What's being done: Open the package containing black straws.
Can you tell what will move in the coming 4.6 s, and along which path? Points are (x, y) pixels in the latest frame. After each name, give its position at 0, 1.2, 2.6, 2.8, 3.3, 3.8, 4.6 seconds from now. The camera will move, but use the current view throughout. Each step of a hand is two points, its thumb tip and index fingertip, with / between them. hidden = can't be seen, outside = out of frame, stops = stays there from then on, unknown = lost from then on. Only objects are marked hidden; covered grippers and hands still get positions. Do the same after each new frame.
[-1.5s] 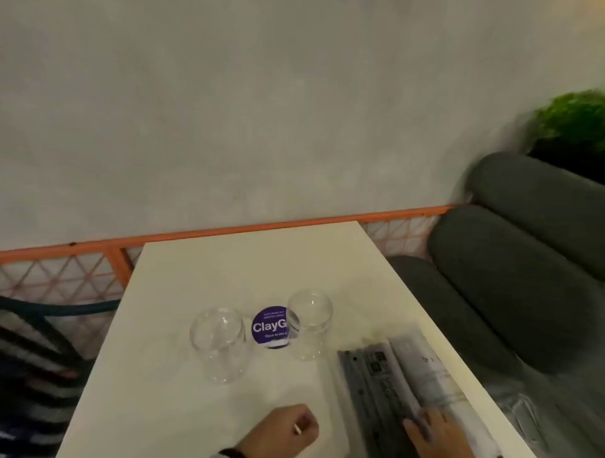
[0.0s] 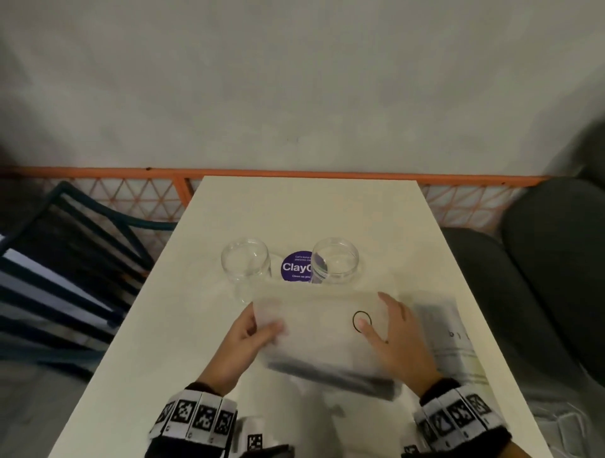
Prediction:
frosted plastic bag: (323, 342) (281, 307) (264, 310) (272, 309) (265, 307) (271, 307) (295, 298)
bundle of black straws: (326, 373) (278, 334) (284, 341) (278, 333) (262, 337) (272, 335) (299, 328)
left hand: (285, 324)/(281, 308) (212, 280)/(213, 281) (332, 262)/(324, 256) (310, 262)/(306, 265) (261, 261)/(262, 262) (272, 263)/(272, 265) (203, 264)/(204, 265)
right hand: (357, 319)/(375, 293) (241, 273)/(239, 270) (331, 264)/(326, 263) (337, 261)/(334, 263) (340, 253)/(338, 259) (349, 250)/(343, 256) (375, 243)/(368, 259)

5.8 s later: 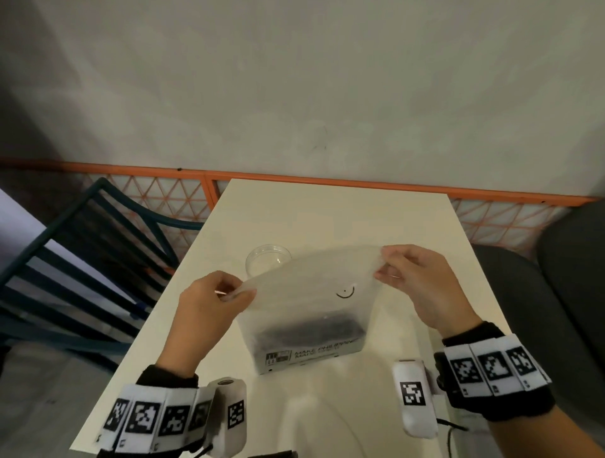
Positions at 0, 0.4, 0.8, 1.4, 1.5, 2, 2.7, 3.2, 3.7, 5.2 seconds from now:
frosted plastic bag: (310, 307) (307, 312) (299, 313) (310, 327) (314, 327) (314, 339) (310, 345) (319, 333) (320, 339) (312, 344)
bundle of black straws: (308, 337) (311, 336) (296, 341) (317, 325) (318, 328) (319, 344) (301, 338) (326, 329) (316, 331) hidden
left hand: (255, 287)/(246, 286) (247, 277)/(263, 272) (263, 280)/(275, 272) (263, 343)/(265, 334) (268, 342)/(267, 339) (264, 314)/(286, 322) (273, 316)/(273, 329) (278, 339)/(262, 354) (276, 324)/(262, 326) (295, 351)/(278, 323)
right hand: (383, 252)/(379, 254) (365, 275)/(353, 268) (349, 276)/(347, 287) (363, 296)/(352, 292) (366, 296)/(349, 289) (370, 287)/(366, 306) (336, 332)/(355, 316) (372, 308)/(358, 306) (364, 319)/(345, 314) (350, 324)/(361, 329)

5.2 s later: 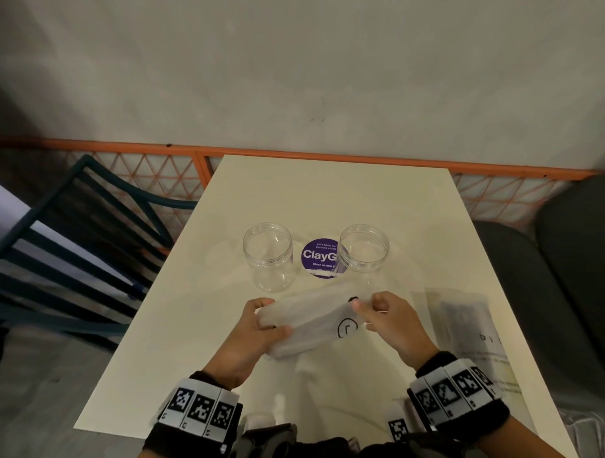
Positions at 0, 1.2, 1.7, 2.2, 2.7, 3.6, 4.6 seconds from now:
frosted plastic bag: (314, 323) (315, 332) (316, 320) (317, 321) (320, 325) (324, 340) (304, 341)
bundle of black straws: hidden (315, 321) (310, 315) (318, 318) (321, 320) (324, 341) (301, 337)
left hand: (297, 330)/(279, 303) (264, 308)/(273, 298) (252, 300)/(261, 296) (264, 317)/(254, 301) (275, 318)/(274, 328) (290, 337)/(263, 329) (282, 336)/(287, 305)
right hand: (352, 302)/(363, 306) (361, 305)/(359, 318) (356, 295)/(361, 298) (365, 316)/(351, 314) (364, 312)/(361, 292) (386, 323)/(366, 331) (313, 320)/(301, 322)

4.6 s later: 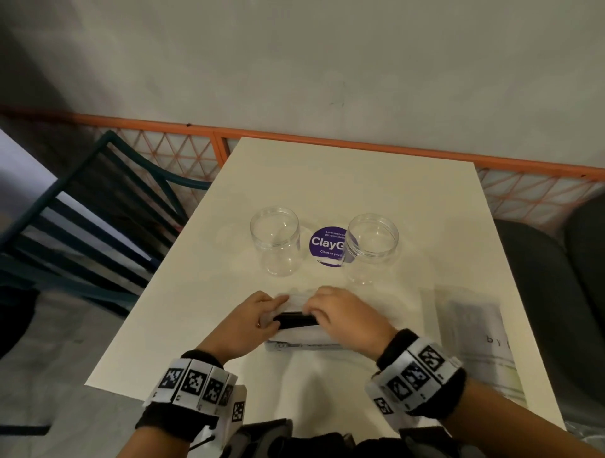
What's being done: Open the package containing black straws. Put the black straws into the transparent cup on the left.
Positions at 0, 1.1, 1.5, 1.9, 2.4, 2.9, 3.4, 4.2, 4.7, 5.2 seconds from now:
frosted plastic bag: (302, 326) (299, 304) (297, 306) (303, 309) (297, 307) (297, 305) (300, 294) (296, 293) (292, 296) (297, 299)
bundle of black straws: (300, 321) (295, 302) (295, 305) (299, 307) (302, 305) (308, 302) (309, 291) (315, 289) (319, 288) (324, 288)
left hand: (281, 318)/(289, 289) (261, 280)/(260, 270) (255, 269)/(252, 273) (258, 276)/(263, 264) (259, 264)/(258, 262) (257, 259)/(261, 260) (262, 272)/(268, 262) (276, 278)/(279, 269) (278, 287)/(284, 252) (278, 274)/(279, 267)
right hand: (313, 306)/(301, 307) (305, 306)/(313, 288) (315, 305)/(316, 283) (323, 293)/(318, 274) (320, 295)/(319, 269) (318, 293)/(325, 271) (306, 299)/(320, 264) (314, 298)/(322, 260) (311, 297)/(320, 258) (311, 292)/(322, 258)

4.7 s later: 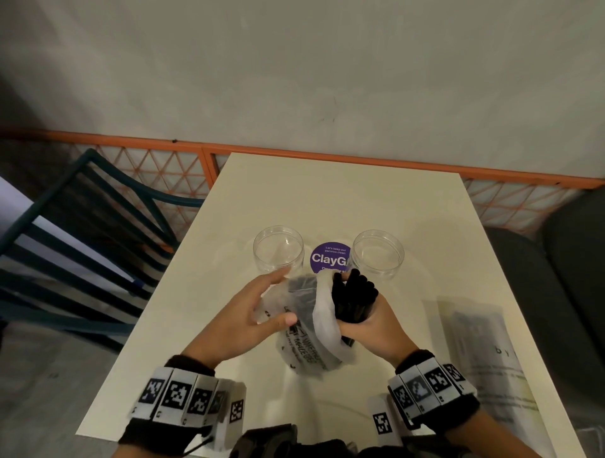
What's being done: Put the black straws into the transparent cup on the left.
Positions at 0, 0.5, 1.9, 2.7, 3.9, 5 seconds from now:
frosted plastic bag: (308, 323) (313, 325) (302, 334) (294, 356) (291, 355) (299, 346)
bundle of black straws: (336, 314) (340, 312) (333, 306) (319, 319) (304, 308) (307, 296)
left hand: (296, 316)/(298, 278) (291, 301)/(294, 293) (296, 289)/(302, 270) (295, 332)/(282, 307) (300, 355)/(290, 284) (328, 324)/(294, 260)
right hand: (327, 322)/(332, 280) (326, 317)/(334, 280) (317, 321)/(327, 275) (306, 341)/(313, 295) (301, 374)/(304, 309) (314, 360)/(312, 285)

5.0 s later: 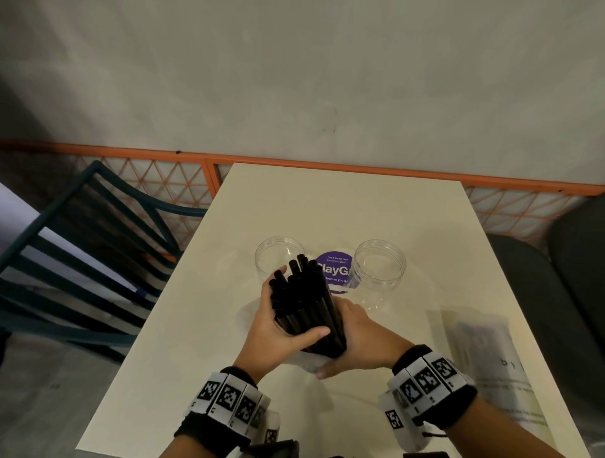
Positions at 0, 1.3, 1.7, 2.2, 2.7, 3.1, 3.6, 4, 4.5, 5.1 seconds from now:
frosted plastic bag: (301, 359) (319, 365) (327, 374) (311, 354) (311, 349) (318, 334) (325, 326) (315, 311) (296, 333) (289, 315)
bundle of black straws: (308, 308) (342, 321) (349, 322) (337, 319) (327, 313) (315, 294) (321, 282) (318, 271) (321, 291) (350, 289)
left hand: (330, 336)/(295, 271) (366, 307)/(343, 233) (377, 326)/(389, 304) (308, 366)/(310, 295) (294, 320)/(286, 308) (289, 302)/(285, 303) (313, 301)/(307, 268) (353, 346)/(296, 256) (317, 332)/(308, 275) (308, 341)/(306, 312)
right hand: (316, 374)/(314, 296) (327, 364)/(327, 310) (331, 362)/(328, 332) (331, 363)/(326, 323) (336, 363)/(334, 317) (354, 319)/(353, 312) (352, 306)/(346, 308) (330, 305)/(326, 302) (319, 342)/(299, 295) (289, 343)/(279, 293)

